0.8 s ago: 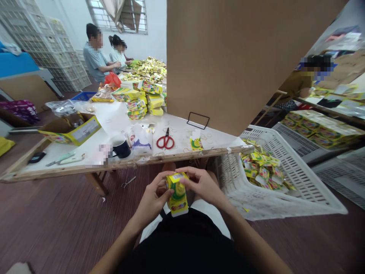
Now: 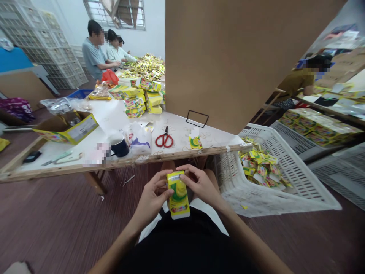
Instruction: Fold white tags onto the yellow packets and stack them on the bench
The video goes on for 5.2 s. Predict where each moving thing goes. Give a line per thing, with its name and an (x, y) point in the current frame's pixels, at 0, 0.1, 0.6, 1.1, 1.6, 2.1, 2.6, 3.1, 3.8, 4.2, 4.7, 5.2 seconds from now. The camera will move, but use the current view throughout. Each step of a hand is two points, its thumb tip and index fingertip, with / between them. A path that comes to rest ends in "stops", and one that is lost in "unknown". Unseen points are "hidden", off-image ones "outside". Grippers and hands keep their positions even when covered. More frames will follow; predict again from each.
yellow carton with white flap: (178, 195) (179, 198) (241, 141) hidden hidden hidden hidden hidden hidden hidden hidden hidden
yellow carton with white flap: (195, 141) (195, 141) (195, 141) (192, 138) (164, 175) (168, 180) (168, 192) (170, 185) (173, 191) (169, 193) (170, 187) (176, 182)
left hand: (175, 190)/(173, 173) (175, 190)/(174, 175) (168, 179)/(165, 165) (170, 183)/(169, 172) (163, 178)/(166, 179) (167, 184)/(166, 190) (168, 184)/(176, 185) (160, 174)/(179, 174) (170, 188)/(181, 177) (166, 183)/(179, 179) (167, 182)/(174, 179) (170, 183)/(163, 171)
right hand: (181, 179)/(176, 172) (182, 178)/(176, 173) (231, 140)/(235, 134) (196, 127)/(196, 125) (169, 175)/(174, 162) (175, 180)/(168, 166) (172, 180)/(175, 183) (176, 175)/(173, 174) (174, 178)/(169, 176) (172, 179)/(168, 177) (174, 180)/(169, 174) (181, 177)/(182, 167)

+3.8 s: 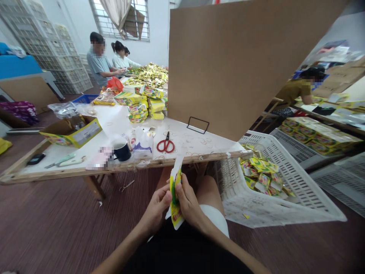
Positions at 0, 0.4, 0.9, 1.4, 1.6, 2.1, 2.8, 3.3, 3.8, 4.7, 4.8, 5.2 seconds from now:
yellow carton with white flap: (176, 196) (172, 197) (172, 192) (178, 187) (179, 189) (183, 201) (179, 200) (176, 208) hidden hidden hidden hidden
left hand: (173, 192)/(183, 182) (169, 187)/(182, 183) (170, 186)/(176, 184) (173, 187)/(166, 175) (174, 191)/(167, 170) (180, 200)/(173, 178) (177, 196)/(175, 179) (174, 191)/(176, 186) (157, 152)/(160, 150) unknown
right hand: (177, 183)/(171, 180) (175, 183)/(171, 182) (177, 184)/(172, 178) (183, 182)/(185, 172) (185, 186)/(186, 172) (187, 185)/(183, 190) (180, 188)/(178, 179) (176, 188)/(175, 187) (224, 139)/(225, 136) (124, 100)/(131, 90) (119, 96)/(127, 91) (129, 102)/(133, 91)

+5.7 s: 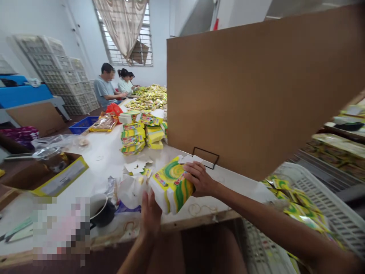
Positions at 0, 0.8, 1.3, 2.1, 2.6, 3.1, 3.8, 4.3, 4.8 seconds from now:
bundle of flat yellow cartons: (173, 185) (214, 192) (209, 195) (208, 190) stops
red-handled scissors: (165, 191) (165, 191) (165, 191) (178, 190) (171, 188) (182, 194) (220, 225) (216, 226) (216, 224)
left hand: (150, 189)/(171, 181) (213, 191)/(201, 175) (200, 199)/(198, 190) (176, 194)/(172, 189) (171, 192)/(167, 190) (189, 197)/(187, 206) (205, 189)/(207, 185) (201, 188)/(205, 184) (205, 188)/(207, 184)
right hand: (187, 188)/(180, 178) (216, 184)/(204, 180) (214, 197)/(210, 189) (200, 222)/(194, 224) (192, 224)/(188, 223) (191, 210)/(186, 203) (238, 227)/(220, 230) (233, 224)/(213, 228) (230, 222)/(211, 226)

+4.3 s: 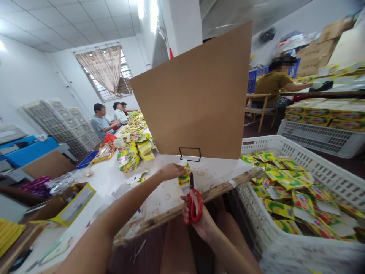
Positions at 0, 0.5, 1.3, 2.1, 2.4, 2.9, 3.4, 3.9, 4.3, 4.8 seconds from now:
red-handled scissors: (193, 200) (193, 199) (193, 198) (190, 193) (189, 194) (205, 188) (181, 192) (161, 196) stops
left hand: (182, 177)/(185, 173) (184, 176)/(187, 173) (186, 171)/(187, 167) unknown
right hand: (192, 189)/(183, 198) (194, 190)/(182, 198) (194, 189)/(181, 196) (194, 182)/(178, 189) (189, 184)/(179, 195) (196, 182)/(197, 191) unknown

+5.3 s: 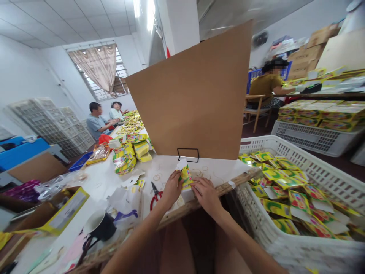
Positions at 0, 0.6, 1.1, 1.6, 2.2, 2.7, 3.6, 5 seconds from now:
yellow carton with white flap: hidden hidden hidden (186, 178) (202, 218) outside outside outside
left hand: (181, 180)/(184, 174) (183, 180)/(184, 174) (183, 180)/(185, 174) (191, 191)/(186, 177) (200, 268)/(209, 255) outside outside/(159, 260) outside/(170, 266)
right hand: (193, 187)/(189, 185) (195, 183)/(193, 182) (197, 186)/(194, 188) (213, 209)/(208, 212) (211, 231)/(207, 234) outside outside/(184, 271) outside/(178, 262)

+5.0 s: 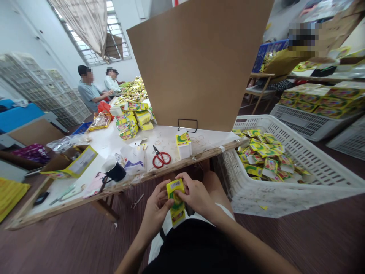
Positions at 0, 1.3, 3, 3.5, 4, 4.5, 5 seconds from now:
yellow carton with white flap: hidden hidden (182, 139) (176, 163) (168, 200) (166, 200) (159, 200)
left hand: (175, 199)/(171, 182) (178, 188)/(181, 178) (177, 136)/(179, 135) (163, 186)/(170, 180) (157, 194)/(165, 187) (159, 193)/(167, 186) (157, 189)/(164, 188)

